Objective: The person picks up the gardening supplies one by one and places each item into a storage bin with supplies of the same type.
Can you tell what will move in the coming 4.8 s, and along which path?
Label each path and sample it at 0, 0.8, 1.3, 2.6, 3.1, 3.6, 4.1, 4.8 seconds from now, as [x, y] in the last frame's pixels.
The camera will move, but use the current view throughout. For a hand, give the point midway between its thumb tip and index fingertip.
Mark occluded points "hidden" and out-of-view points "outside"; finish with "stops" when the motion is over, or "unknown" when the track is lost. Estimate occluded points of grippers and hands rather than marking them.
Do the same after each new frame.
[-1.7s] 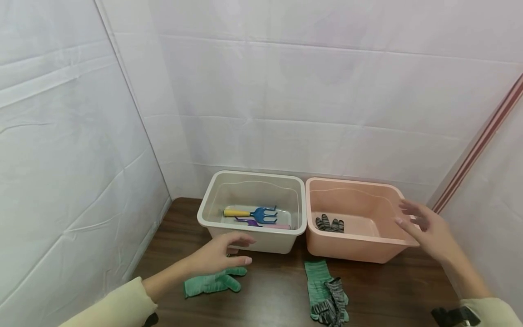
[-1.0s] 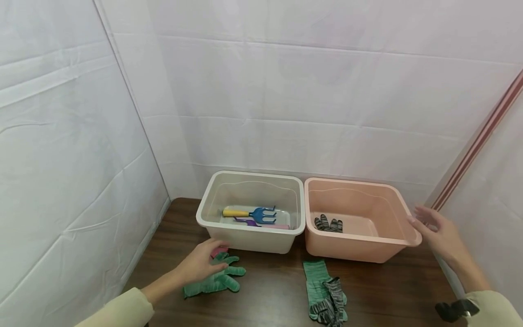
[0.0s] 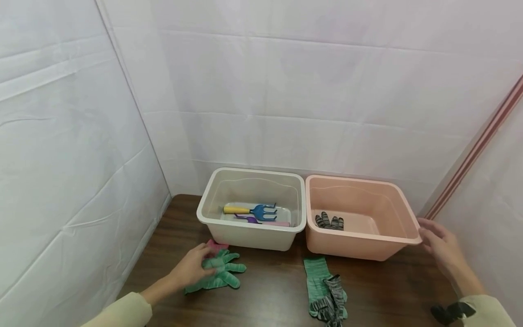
green knit glove: [219, 273] [220, 272] [220, 271] [220, 270] [223, 271] [236, 270] [250, 267] [267, 259]
left hand: [215, 258] [215, 260] [215, 259] [215, 257] [218, 258] [230, 257] [244, 253] [260, 247]

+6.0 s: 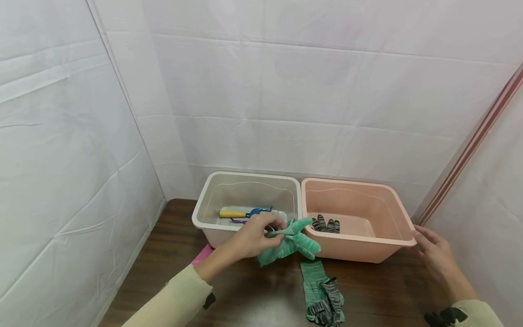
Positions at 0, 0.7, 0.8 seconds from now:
green knit glove: [289, 241] [301, 231] [303, 229]
left hand: [279, 231] [289, 220] [290, 218]

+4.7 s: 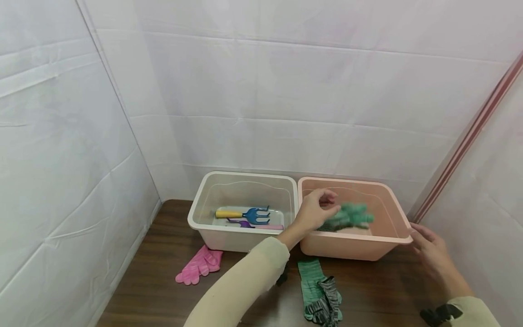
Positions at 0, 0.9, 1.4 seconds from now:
left hand: [330, 200] [324, 202] [314, 212]

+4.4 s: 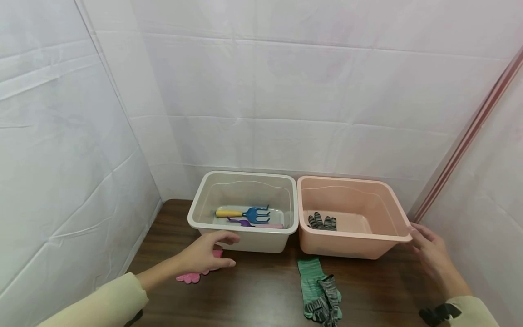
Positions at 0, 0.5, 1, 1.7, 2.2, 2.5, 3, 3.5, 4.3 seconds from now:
pink glove: [197, 271] [197, 271] [197, 271] [197, 271] [202, 263] [204, 262] [206, 263] [216, 269] [262, 268]
left hand: [234, 246] [220, 247] [212, 249] [203, 254] [202, 255] [203, 253] [204, 255] [213, 264] [257, 264]

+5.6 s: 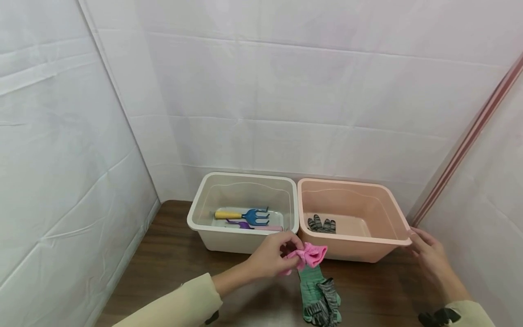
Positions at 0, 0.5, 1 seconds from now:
pink glove: [308, 256] [312, 241] [317, 228]
left hand: [295, 249] [300, 236] [306, 223]

